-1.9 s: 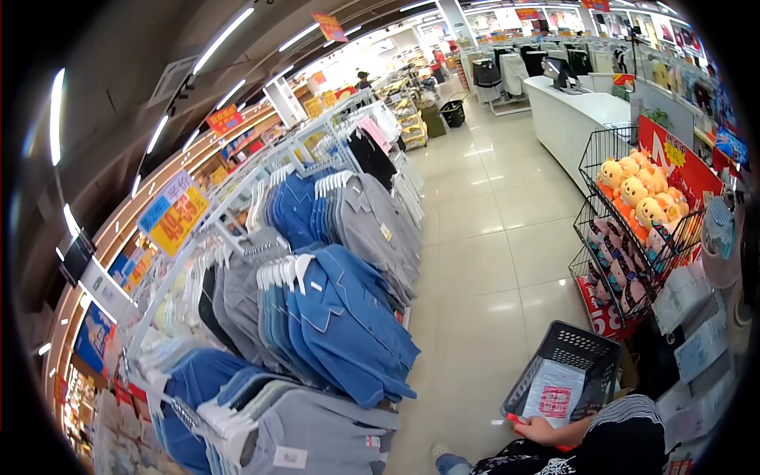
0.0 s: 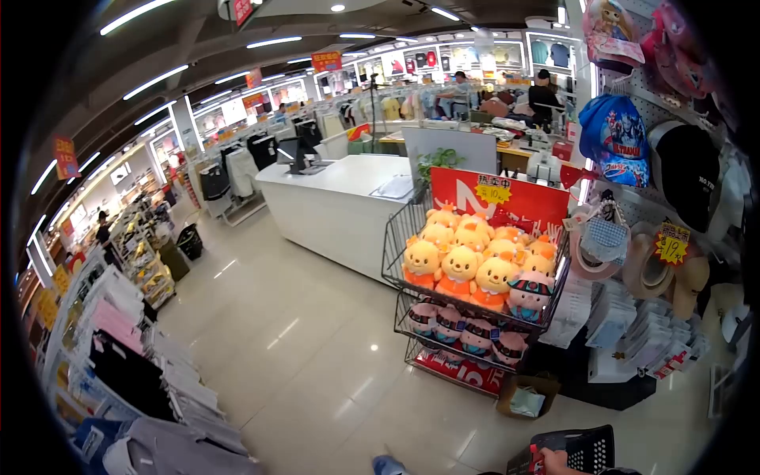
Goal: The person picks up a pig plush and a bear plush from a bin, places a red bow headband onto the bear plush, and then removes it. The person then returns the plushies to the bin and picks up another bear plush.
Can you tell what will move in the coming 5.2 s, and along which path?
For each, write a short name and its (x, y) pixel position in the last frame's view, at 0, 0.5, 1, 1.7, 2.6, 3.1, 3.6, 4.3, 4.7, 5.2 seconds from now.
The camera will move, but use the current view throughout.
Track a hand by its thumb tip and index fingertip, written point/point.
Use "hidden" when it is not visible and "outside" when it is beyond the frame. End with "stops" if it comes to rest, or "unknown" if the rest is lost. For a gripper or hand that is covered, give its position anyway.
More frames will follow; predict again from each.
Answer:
black shopping basket with red handles: (568, 454) (527, 456) (499, 441) (509, 403) (521, 379) (517, 359) (516, 303) stops
right hand: (543, 448)/(542, 460) (559, 435)/(558, 441) (538, 427)/(552, 423) (528, 397)/(539, 396) (546, 370)/(551, 374) (527, 362)/(535, 364) (492, 245)/(494, 241) (469, 248)/(475, 246) (469, 252)/(474, 254) (468, 243)/(472, 237)

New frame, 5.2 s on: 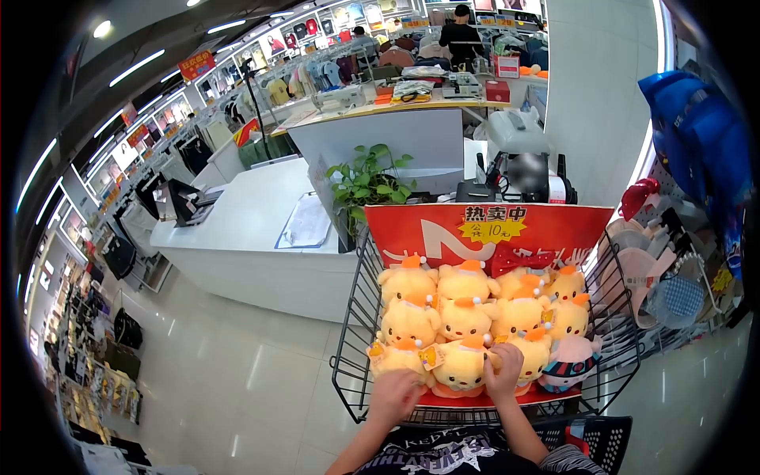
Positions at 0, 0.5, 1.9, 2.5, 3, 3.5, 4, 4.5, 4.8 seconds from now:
yellow bear plush with orange shirt and hat: (460, 367) (460, 367) (460, 367) (460, 367) (456, 373) (481, 390) (443, 390) (452, 404) (422, 393)
left hand: (415, 391)/(413, 379) (428, 430)/(417, 411) (425, 416)/(422, 404) (409, 429)/(403, 416) (414, 431)/(406, 416) (420, 413)/(416, 385) (418, 429)/(420, 392) (453, 430)/(456, 399) (404, 428)/(410, 396)
right hand: (486, 361)/(492, 351) (444, 418)/(439, 392) (439, 416)/(445, 377) (518, 325)/(556, 320) (462, 359)/(471, 354) (492, 375)/(503, 377) (469, 354)/(474, 364) (440, 384)/(440, 375) (437, 346)/(441, 336)

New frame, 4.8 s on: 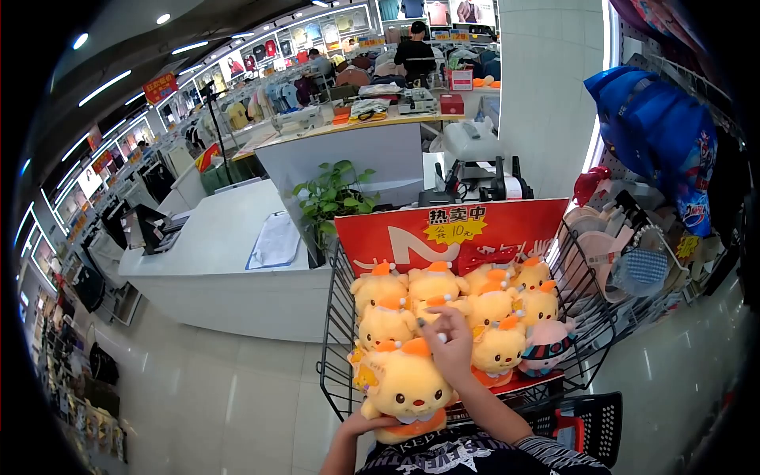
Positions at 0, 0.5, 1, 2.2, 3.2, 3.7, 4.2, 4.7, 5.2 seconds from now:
yellow bear plush with orange shirt and hat: (408, 391) (413, 369) (410, 376) (415, 374) (414, 374) (403, 382) (441, 378) (413, 379) (443, 353)
left hand: (399, 424)/(398, 393) (397, 400)/(392, 371) (392, 402)/(390, 375) (395, 410)/(392, 393) (384, 401)/(387, 391) (369, 407)/(373, 401) (398, 395)/(399, 384) (383, 400)/(375, 381) (423, 402)/(403, 376)
right hand: (419, 334)/(421, 324) (467, 335)/(474, 315) (436, 412)/(429, 391) (441, 402)/(453, 370) (457, 393)/(458, 387) (442, 394)/(443, 374) (447, 436)/(440, 412) (426, 431)/(423, 406) (432, 416)/(439, 390)

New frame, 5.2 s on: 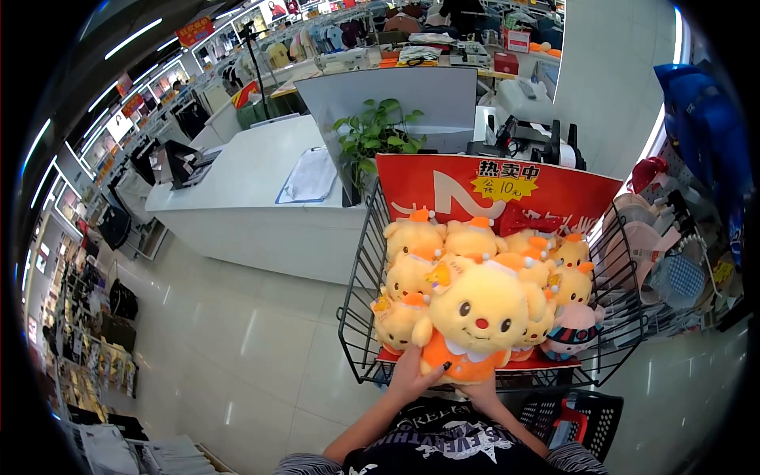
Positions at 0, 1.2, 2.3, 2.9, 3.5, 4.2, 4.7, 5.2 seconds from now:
yellow bear plush with orange shirt and hat: (474, 317) (452, 347) (521, 348) (446, 375) (417, 362) (419, 370) (411, 373) (394, 375)
left hand: (444, 368)/(428, 336) (437, 400)/(427, 368) (481, 392)/(487, 364) (411, 394)/(418, 369) (373, 369)/(373, 362) (363, 374)/(367, 366) (364, 369)/(375, 367) (353, 372)/(366, 376)
right hand: (449, 384)/(461, 356) (454, 398)/(455, 376) (487, 398)/(508, 373) (424, 420)/(446, 396) (443, 393)/(439, 383) (463, 398)/(463, 384) (454, 402)/(453, 388) (431, 399)/(435, 388)

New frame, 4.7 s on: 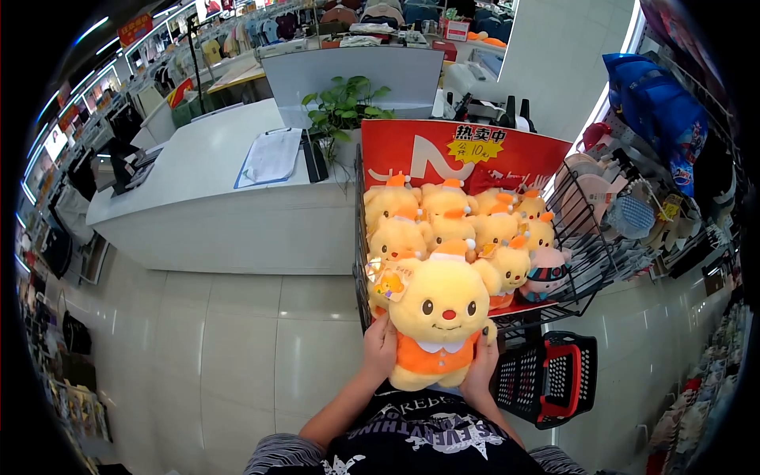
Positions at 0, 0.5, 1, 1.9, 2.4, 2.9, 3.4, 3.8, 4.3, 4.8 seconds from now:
yellow bear plush with orange shirt and hat: (438, 316) (422, 322) (439, 325) (440, 343) (456, 337) (440, 316) (451, 327) (466, 331) (438, 348) (453, 353)
left hand: (392, 323)/(400, 320) (379, 331)/(391, 333) (379, 320)/(396, 323) (364, 312)/(377, 320) (410, 303)/(420, 303) (411, 335)/(406, 315) (436, 358)/(431, 329) (447, 358)/(427, 304) (420, 374)/(400, 306) (425, 369)/(422, 322)
right hand: (485, 333)/(478, 322) (465, 335)/(464, 325) (482, 339)/(472, 332) (486, 341)/(474, 335) (502, 348)/(487, 345) (482, 330)/(474, 325) (461, 356)/(465, 340) (466, 371)/(473, 344) (464, 366)/(470, 335) (471, 380)/(491, 317)

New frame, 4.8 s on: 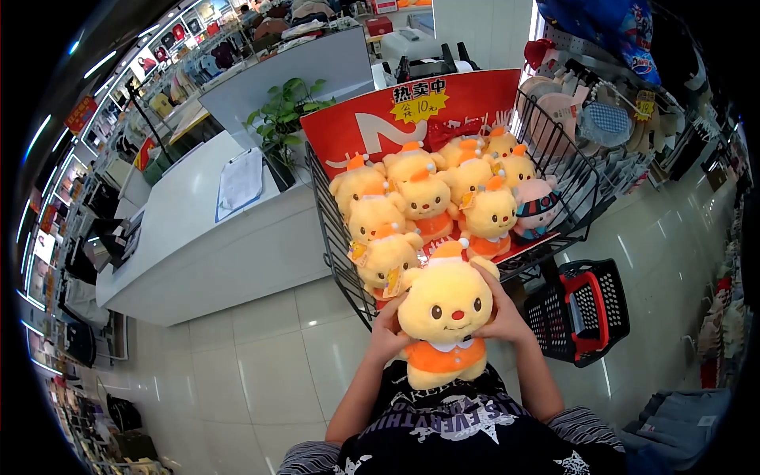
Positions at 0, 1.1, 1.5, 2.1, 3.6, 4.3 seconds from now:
yellow bear plush with orange shirt and hat: (445, 313) (435, 314) (423, 317) (419, 323) (394, 334) (416, 315)
left hand: (424, 337)/(408, 291) (418, 336)/(402, 289) (415, 347)/(400, 279) (391, 344)/(389, 293) (378, 338)/(358, 338) (394, 338)/(376, 308)
right hand: (469, 338)/(474, 266) (453, 339)/(458, 267) (439, 348)/(447, 269) (450, 343)/(441, 280) (411, 355)/(398, 290) (425, 340)/(439, 279)

